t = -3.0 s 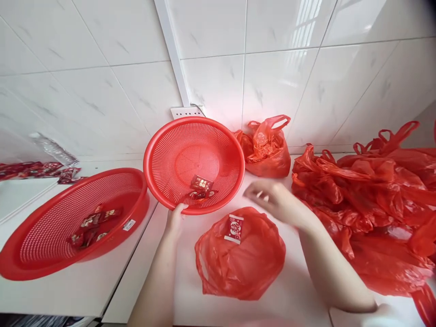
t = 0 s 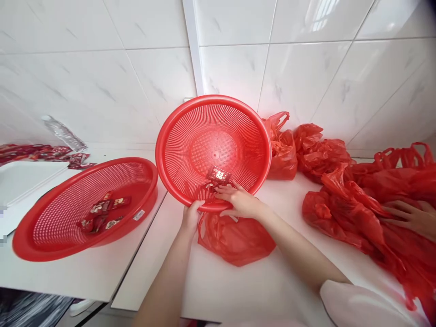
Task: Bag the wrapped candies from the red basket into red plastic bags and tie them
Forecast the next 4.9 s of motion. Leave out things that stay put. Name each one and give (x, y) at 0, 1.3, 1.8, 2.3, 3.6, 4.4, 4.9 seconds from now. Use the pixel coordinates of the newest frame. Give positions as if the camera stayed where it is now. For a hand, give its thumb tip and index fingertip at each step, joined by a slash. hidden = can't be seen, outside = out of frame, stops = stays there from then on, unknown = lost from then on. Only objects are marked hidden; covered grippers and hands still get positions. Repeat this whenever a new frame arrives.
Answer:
red perforated plastic basket: (213, 153) (214, 154) (212, 151) (206, 147) (222, 154) (197, 123) (24, 282)
red candy packet with white lettering: (219, 175) (219, 175) (219, 175) (219, 175) (221, 196) (241, 238) (241, 238)
right hand: (220, 215)/(213, 197) (222, 203)/(216, 201) (227, 196)/(220, 191) (228, 197)/(223, 192) (231, 200)/(224, 194) (246, 176)/(251, 168) (179, 233)/(176, 219)

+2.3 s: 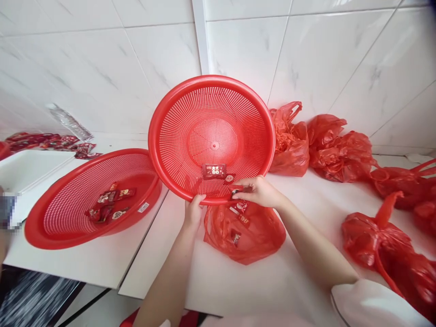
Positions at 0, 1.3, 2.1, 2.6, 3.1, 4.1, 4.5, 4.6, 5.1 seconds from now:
red perforated plastic basket: (212, 140) (229, 148) (203, 112) (33, 274) (92, 214) (95, 202) stops
red perforated plastic basket: (95, 198) (95, 198) hidden hidden hidden (216, 155) stops
red plastic bag: (244, 233) (244, 233) (244, 233) (244, 233) (244, 233) (250, 230) (330, 247) (336, 253) (282, 236)
red candy packet with white lettering: (214, 171) (228, 194) (249, 241) (249, 241) (249, 241) (249, 241) hidden hidden hidden
right hand: (234, 194)/(229, 188) (237, 196)/(230, 190) (255, 173)/(261, 164) (182, 230)/(180, 217) (139, 223)/(149, 205) (291, 200)/(289, 202) (358, 153)/(347, 146) (323, 174)/(309, 167) (282, 182)/(279, 173)

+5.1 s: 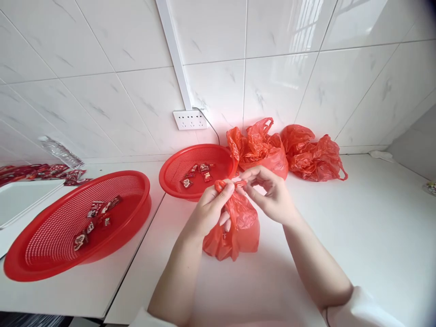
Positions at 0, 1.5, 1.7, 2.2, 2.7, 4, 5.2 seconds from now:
red plastic bag: (233, 225) (236, 205) (237, 200) (255, 210) (272, 212) outside outside
red plastic bag: (320, 160) (320, 160) (320, 160) (320, 160) (320, 160) hidden (248, 203)
left hand: (233, 183)/(244, 189) (215, 183)/(227, 174) (201, 182)/(211, 182) (221, 189)/(215, 205) (220, 190)/(220, 178) (222, 193)/(225, 186) (234, 189)/(241, 186)
right hand: (245, 185)/(243, 179) (267, 158)/(265, 181) (294, 149)/(279, 170) (277, 170)/(285, 181) (280, 202)/(274, 203) unknown

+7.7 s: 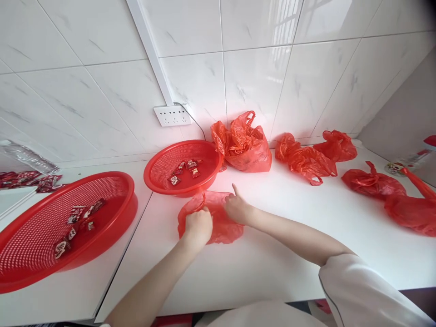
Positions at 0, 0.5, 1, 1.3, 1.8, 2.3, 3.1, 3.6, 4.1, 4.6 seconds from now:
red perforated plastic basket: (183, 167) (183, 167) (183, 167) (179, 169) (174, 155) (190, 147) (200, 148) (193, 147) (205, 145) (200, 146)
left hand: (207, 219)/(205, 215) (210, 227)/(215, 218) (169, 185)/(178, 201) (173, 195)/(174, 193) (176, 196)/(172, 191) (187, 199)/(184, 193) (195, 201)/(192, 194) (191, 200)/(187, 194) (198, 203)/(196, 197) (191, 201)/(192, 199)
right hand: (229, 212)/(228, 212) (222, 214)/(220, 207) (229, 219)/(217, 217) (216, 215)/(206, 206) (219, 197)/(210, 196) (211, 202)/(203, 186) (205, 201)/(198, 186) (212, 206)/(202, 199) (206, 197)/(197, 181) (209, 191)/(202, 185)

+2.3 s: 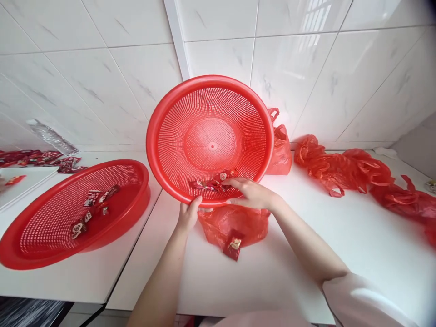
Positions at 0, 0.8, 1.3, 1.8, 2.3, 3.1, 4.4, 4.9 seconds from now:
red perforated plastic basket: (78, 213) (78, 213) (78, 213) (78, 213) (78, 213) (78, 213) (126, 183) (163, 173)
red perforated plastic basket: (210, 141) (220, 143) (213, 141) (226, 140) (220, 140) (209, 132) (277, 66) (73, 230)
left hand: (203, 196)/(199, 189) (210, 199)/(207, 190) (206, 196)/(202, 190) (213, 201)/(211, 194) (207, 198)/(207, 196) (200, 195)/(200, 195) (157, 199)/(160, 190) unknown
right hand: (228, 202)/(220, 184) (222, 200)/(216, 184) (228, 206)/(218, 198) (225, 196)/(216, 178) (228, 190)/(220, 182) (230, 193)/(225, 195) (284, 157)/(299, 146) (216, 220)/(220, 199)

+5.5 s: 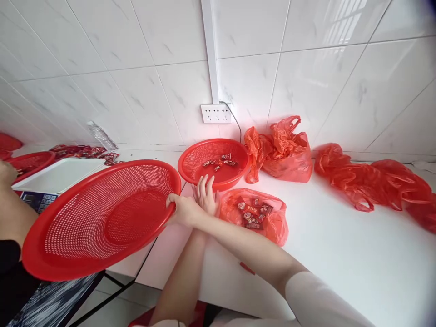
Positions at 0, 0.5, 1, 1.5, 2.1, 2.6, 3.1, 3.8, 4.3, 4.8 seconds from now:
red perforated plastic basket: (104, 218) (116, 205) (127, 193) stops
red plastic bag: (255, 215) (255, 215) (255, 215) (255, 215) (253, 217) (256, 215) (261, 205) (274, 204) (278, 205) (284, 220)
dark red and gold candy packet: (247, 268) (247, 268) (247, 268) (253, 253) hidden hidden hidden hidden hidden hidden
left hand: (216, 192)/(213, 177) (219, 190)/(217, 182) (217, 190)/(220, 179) (238, 207)/(241, 208) (227, 212)/(226, 202) (226, 201)/(225, 201) (208, 191)/(204, 180) (248, 181)/(241, 170) (274, 186)/(278, 196) unknown
right hand: (165, 230)/(167, 211) (152, 221)/(159, 205) (193, 251)/(185, 247) (253, 275)/(242, 273) (267, 207)/(260, 204) (309, 205)/(304, 212) (317, 177)/(305, 175) (295, 178)/(292, 159) (297, 182)/(290, 165) (281, 207)/(272, 207)

